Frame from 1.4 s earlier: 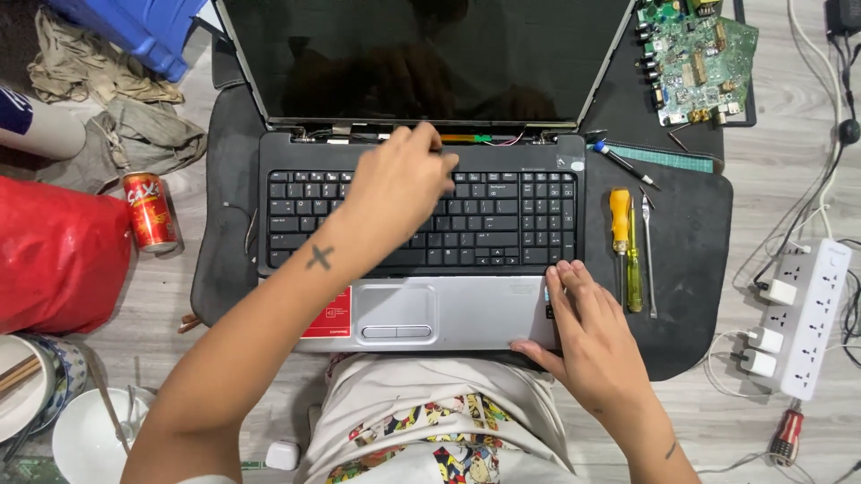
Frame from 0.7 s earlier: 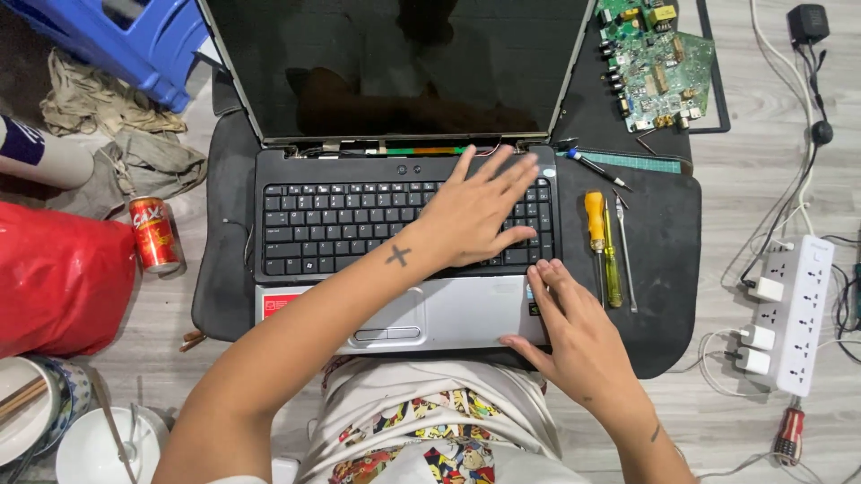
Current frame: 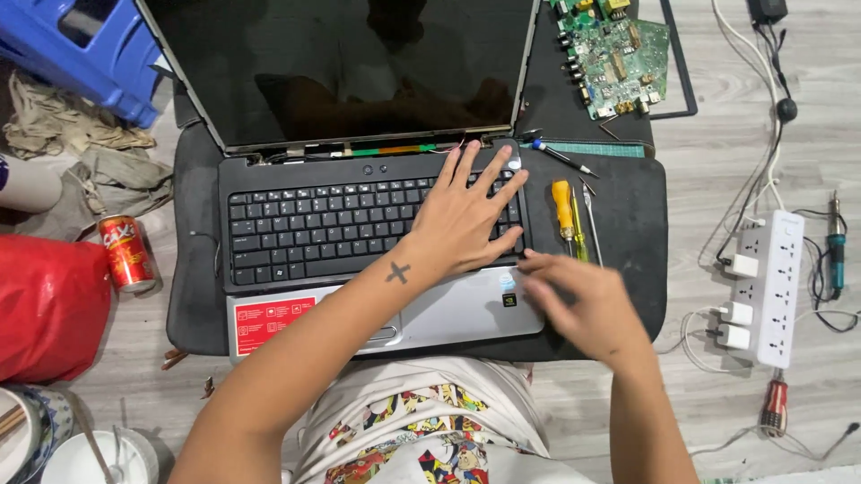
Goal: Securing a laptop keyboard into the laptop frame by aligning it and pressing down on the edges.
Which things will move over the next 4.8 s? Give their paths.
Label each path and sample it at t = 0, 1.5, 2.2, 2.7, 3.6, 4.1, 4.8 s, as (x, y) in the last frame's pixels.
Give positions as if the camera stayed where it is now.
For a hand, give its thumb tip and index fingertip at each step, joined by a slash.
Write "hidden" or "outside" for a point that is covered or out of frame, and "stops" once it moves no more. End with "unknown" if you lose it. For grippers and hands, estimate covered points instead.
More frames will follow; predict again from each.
thin gray wire: (219, 255) hidden hidden hidden hidden hidden (190, 237)
left hand: (521, 231)/(524, 174) (528, 279)/(519, 167) (447, 283)/(454, 202) (228, 223)/(227, 203) (220, 207)/(214, 201) (220, 273)/(221, 243) (156, 261)/(153, 232)
right hand: (526, 286)/(523, 288) (523, 189)/(539, 215) (524, 217)/(518, 193) (531, 225)/(525, 202) stops

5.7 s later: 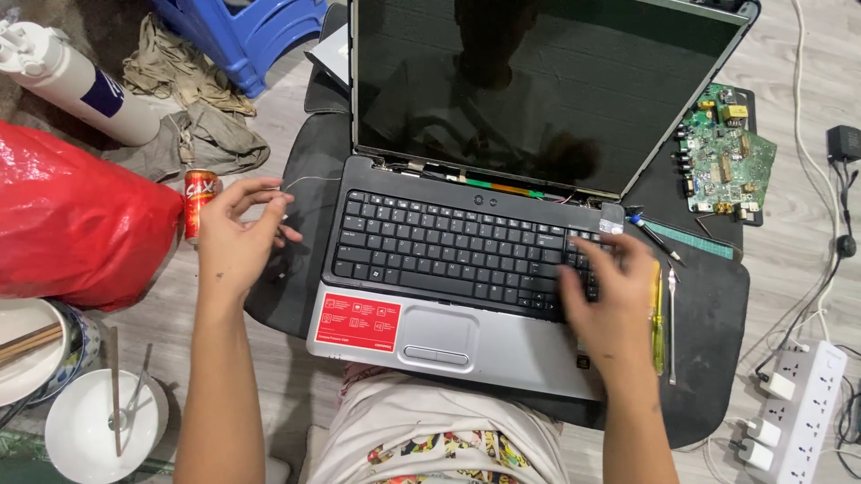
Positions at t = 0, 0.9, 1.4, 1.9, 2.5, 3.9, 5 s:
left hand: (278, 199)/(280, 181) (305, 187)/(315, 177) (391, 201)/(401, 190) (312, 152)/(335, 155) (337, 204)/(341, 184) (342, 273)/(335, 210) (338, 271)/(330, 215)
right hand: (566, 269)/(574, 240) (481, 222)/(480, 184) (494, 238)/(491, 200) (489, 222)/(486, 185) (480, 213)/(476, 183) (478, 265)/(464, 189) (507, 215)/(485, 182)

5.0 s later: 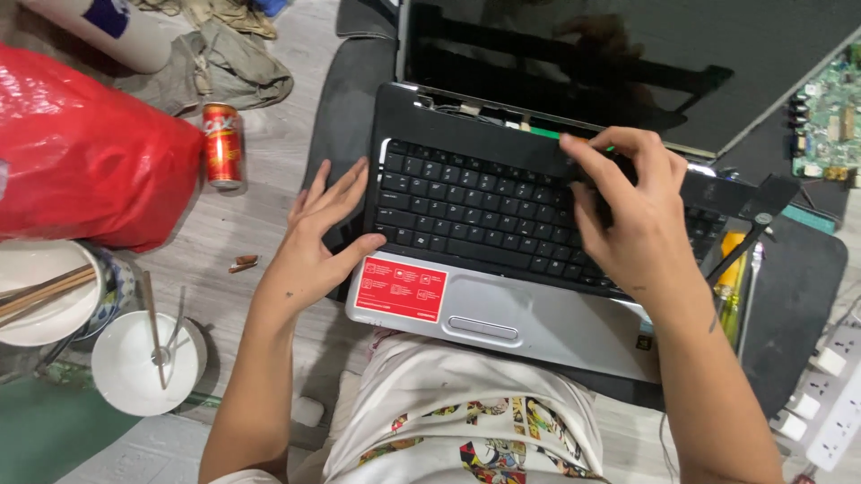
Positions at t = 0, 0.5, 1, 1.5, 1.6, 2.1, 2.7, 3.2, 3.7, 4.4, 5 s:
black plastic keyboard bezel: (562, 159) (572, 164) (561, 158) (551, 151) (550, 150) (582, 164) (560, 158) (572, 157) (564, 159) stops
left hand: (379, 236)/(370, 170) (452, 324)/(434, 262) (424, 297)/(447, 255) (460, 326)/(447, 256) (463, 328)/(449, 255) (463, 346)/(444, 260) (426, 350)/(365, 232) (427, 350)/(370, 230) (427, 346)/(363, 230) (429, 345)/(368, 236) (430, 346)/(371, 233)
right hand: (587, 180)/(568, 139) (557, 176)/(562, 132) (548, 170)/(552, 127) (543, 165)/(541, 123) (541, 164)/(539, 123) (458, 155)/(461, 90) (376, 151)/(393, 92) (385, 155)/(392, 100) (377, 151)/(382, 100) (376, 159)/(382, 104) (384, 155)/(387, 103)

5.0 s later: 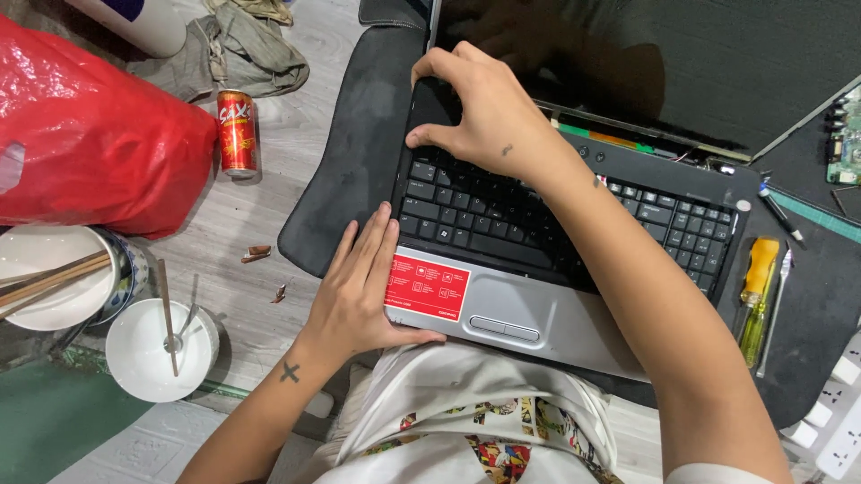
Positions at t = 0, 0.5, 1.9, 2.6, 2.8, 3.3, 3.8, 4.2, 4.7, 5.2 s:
black plastic keyboard bezel: (592, 155) (605, 160) (595, 153) (587, 155) (591, 157) (490, 134) (601, 155) (594, 154) (612, 156) (621, 155)
left hand: (449, 340)/(393, 224) (446, 340)/(393, 228) (378, 235)/(384, 185) (406, 240)/(404, 200) (529, 363)/(510, 258) (489, 355)/(512, 263) (490, 350)/(511, 262) (498, 341)/(509, 258) (610, 373)/(659, 299) (632, 332)/(662, 296)
right hand: (409, 144)/(415, 90) (407, 149)/(419, 85) (403, 146)/(412, 73) (408, 147)/(438, 99) (403, 148)/(438, 101) (501, 140)/(488, 88) (616, 371)/(681, 295) (596, 372)/(662, 296) (618, 375)/(673, 302) (653, 310)/(732, 253)

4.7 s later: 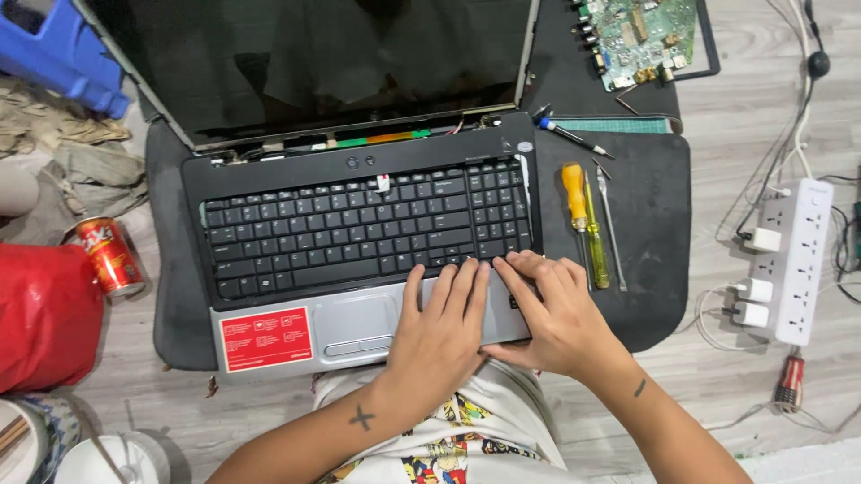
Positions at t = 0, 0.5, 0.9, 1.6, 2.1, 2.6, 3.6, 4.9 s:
black plastic keyboard bezel: (361, 163) (363, 160) (356, 162) (359, 162) (363, 164) (380, 159) stops
left hand: (488, 348)/(483, 266) (473, 305)/(485, 262) (481, 333)/(483, 267) (487, 345)/(496, 268) (500, 360)/(489, 275) (378, 185)/(378, 141) (372, 166)/(387, 164) (369, 173)/(393, 140)
right hand: (479, 350)/(498, 264) (488, 277)/(525, 200) (486, 245)/(519, 200) (520, 175)/(533, 178) (522, 174)/(523, 123) (527, 177)/(528, 132) (479, 198)/(468, 169) (419, 263)/(416, 192)

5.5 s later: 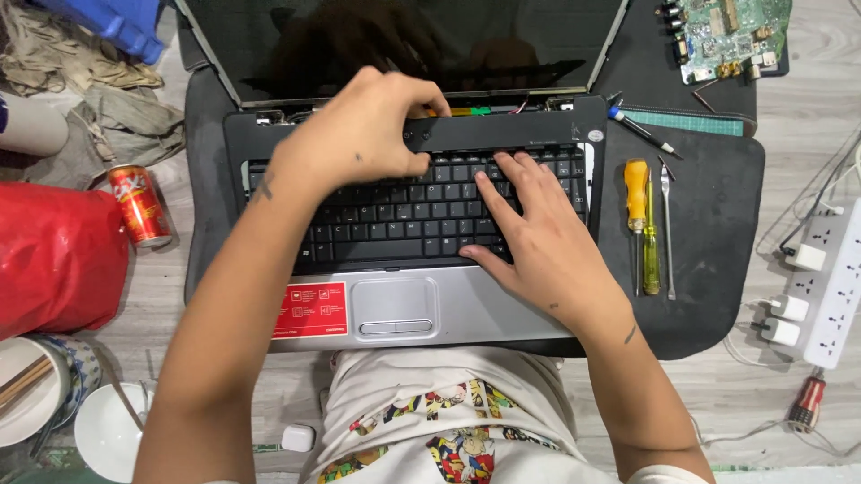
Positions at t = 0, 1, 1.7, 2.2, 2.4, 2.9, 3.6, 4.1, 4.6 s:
black plastic keyboard bezel: (425, 136) (447, 132) (448, 132) (446, 133) (446, 132) (446, 133) (450, 135) (445, 134) (418, 134)
left hand: (422, 162)/(446, 118) (443, 180)/(421, 141) (431, 167)/(407, 145) (433, 165)/(403, 142) (437, 160)/(416, 155) (433, 145)/(423, 131) (412, 145)/(432, 135) (434, 160)/(423, 151) (475, 241)/(446, 152)
right hand: (466, 246)/(479, 174) (468, 245)/(480, 175) (471, 247)/(480, 179) (479, 239)/(485, 187) (480, 239)/(484, 187) (481, 239)/(484, 189) (536, 235)/(534, 192) (590, 235)/(591, 205) (570, 249)/(599, 193)

